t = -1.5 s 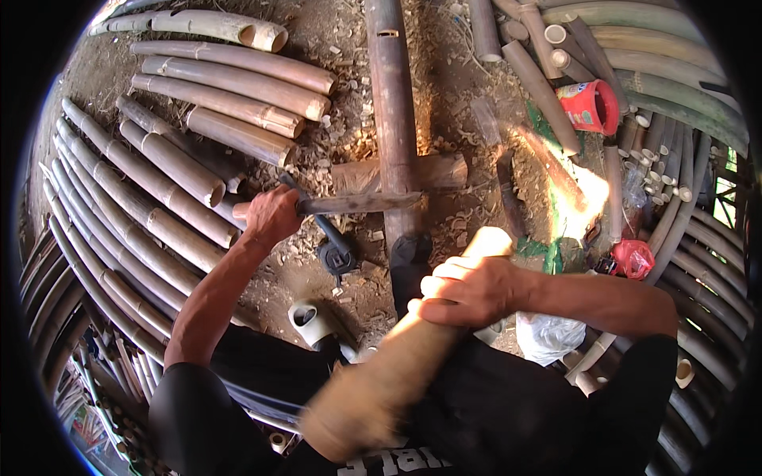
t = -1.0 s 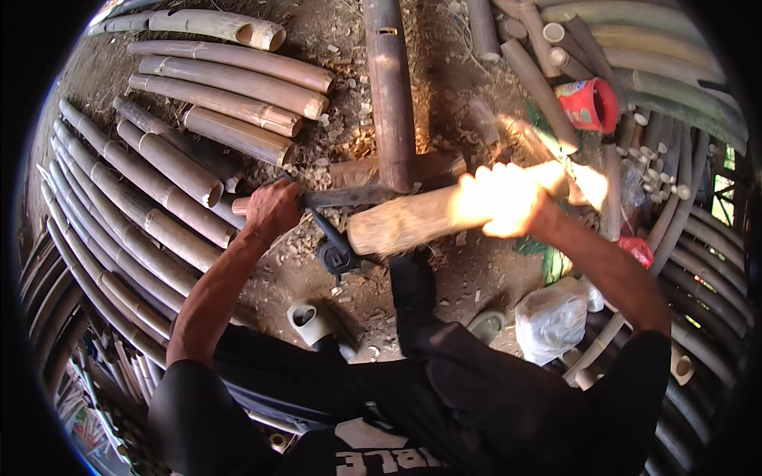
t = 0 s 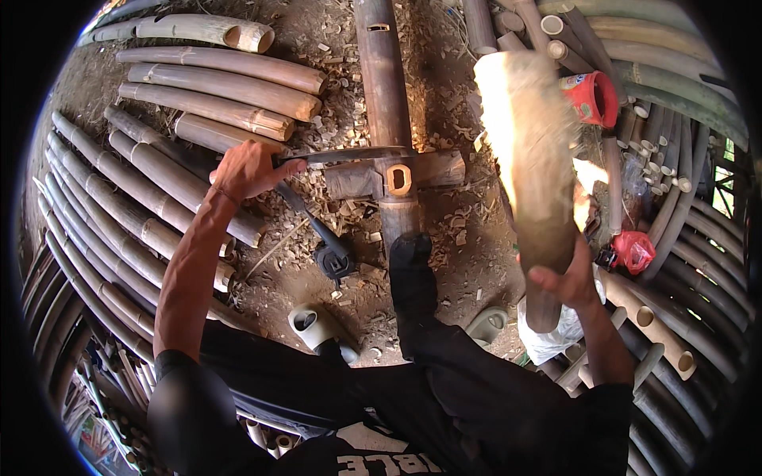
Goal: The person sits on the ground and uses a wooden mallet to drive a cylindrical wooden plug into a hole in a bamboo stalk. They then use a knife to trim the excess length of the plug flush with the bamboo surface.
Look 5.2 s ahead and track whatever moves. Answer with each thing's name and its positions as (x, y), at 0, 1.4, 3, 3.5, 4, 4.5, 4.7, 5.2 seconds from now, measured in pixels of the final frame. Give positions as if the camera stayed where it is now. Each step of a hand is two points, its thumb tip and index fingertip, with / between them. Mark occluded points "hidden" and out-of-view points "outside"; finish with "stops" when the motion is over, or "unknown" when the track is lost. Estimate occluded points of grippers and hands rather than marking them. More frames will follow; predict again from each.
wooden mallet: (533, 173) (447, 141) (489, 117) (419, 224) (428, 237) (471, 243) stops
long machete with wooden handle: (316, 158) (314, 165) (318, 217) (316, 200) (232, 121) (223, 108) (220, 121) (224, 118)
short curved carving knife: (511, 192) (511, 192) (511, 192) (511, 192) (511, 192) (511, 192) (505, 179) (483, 194)
left hand: (306, 165)/(274, 166) (305, 173)/(274, 173) (296, 227)/(286, 209) (293, 204)/(287, 196) (245, 129)/(254, 151) (238, 137)/(212, 131) (268, 157)/(247, 141) (443, 240)/(474, 239)
right hand: (533, 276)/(538, 218) (469, 212)/(494, 162) (497, 191)/(524, 134) (469, 225)/(443, 194) (464, 277)/(482, 234) (499, 199)/(520, 180) (495, 200)/(505, 182) (494, 221)/(486, 196)

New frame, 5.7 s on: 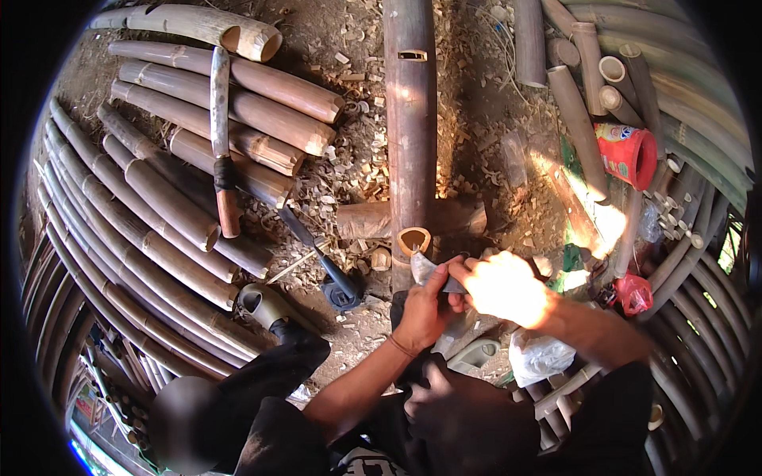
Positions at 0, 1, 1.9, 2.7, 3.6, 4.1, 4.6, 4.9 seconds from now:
short curved carving knife: (446, 280) (453, 236) (444, 294) (372, 274) (370, 296) (367, 292) (420, 294) (369, 280)
left hand: (437, 265)/(460, 262) (420, 233)/(433, 243) (437, 353)/(427, 300) (344, 293)/(344, 281) (334, 314)/(337, 298) (325, 293)/(329, 285) (397, 328)/(393, 303) (328, 285)/(330, 275)
right hand: (463, 295)/(460, 272) (438, 262)/(436, 252) (431, 284)/(426, 294) (382, 252)/(364, 267) (387, 277)/(372, 283) (386, 276)/(365, 276) (414, 272)/(402, 282) (385, 275)/(365, 271)

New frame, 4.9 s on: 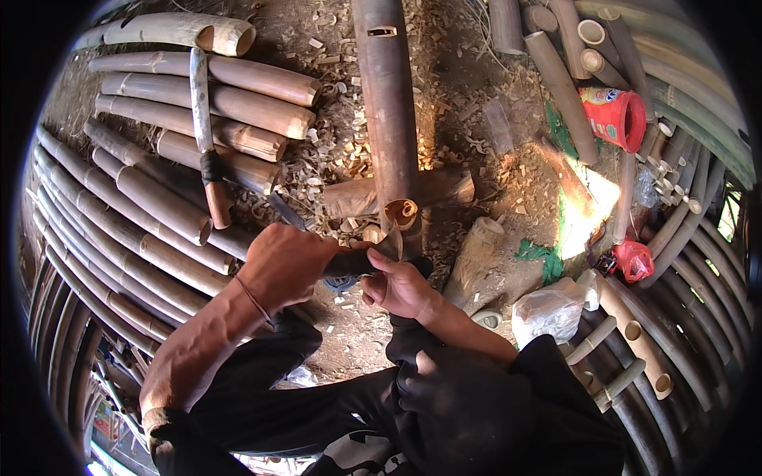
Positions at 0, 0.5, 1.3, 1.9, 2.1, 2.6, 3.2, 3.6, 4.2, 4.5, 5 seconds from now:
short curved carving knife: (355, 258) (411, 272) (391, 188) (450, 270) (447, 243) (438, 199) (427, 191) (432, 258) (429, 256) (432, 256) (434, 250)
left hand: (318, 268)/(319, 258) (409, 308)/(396, 283) (384, 211)/(385, 200) (450, 248)/(441, 275) (443, 233)/(439, 243) (403, 206)/(420, 214) (389, 205)/(414, 202) (423, 241)/(438, 257) (426, 237)/(439, 242) (425, 240)/(444, 238) (425, 231)/(447, 228)
right hand: (374, 252)/(354, 250) (406, 257)/(401, 269) (424, 206)/(403, 209) (441, 281)/(443, 249) (444, 261)/(445, 234) (428, 226)/(430, 213) (418, 217)/(416, 206) (439, 272)/(436, 253) (445, 278)/(440, 245) (450, 276)/(445, 252) (448, 266)/(448, 242)

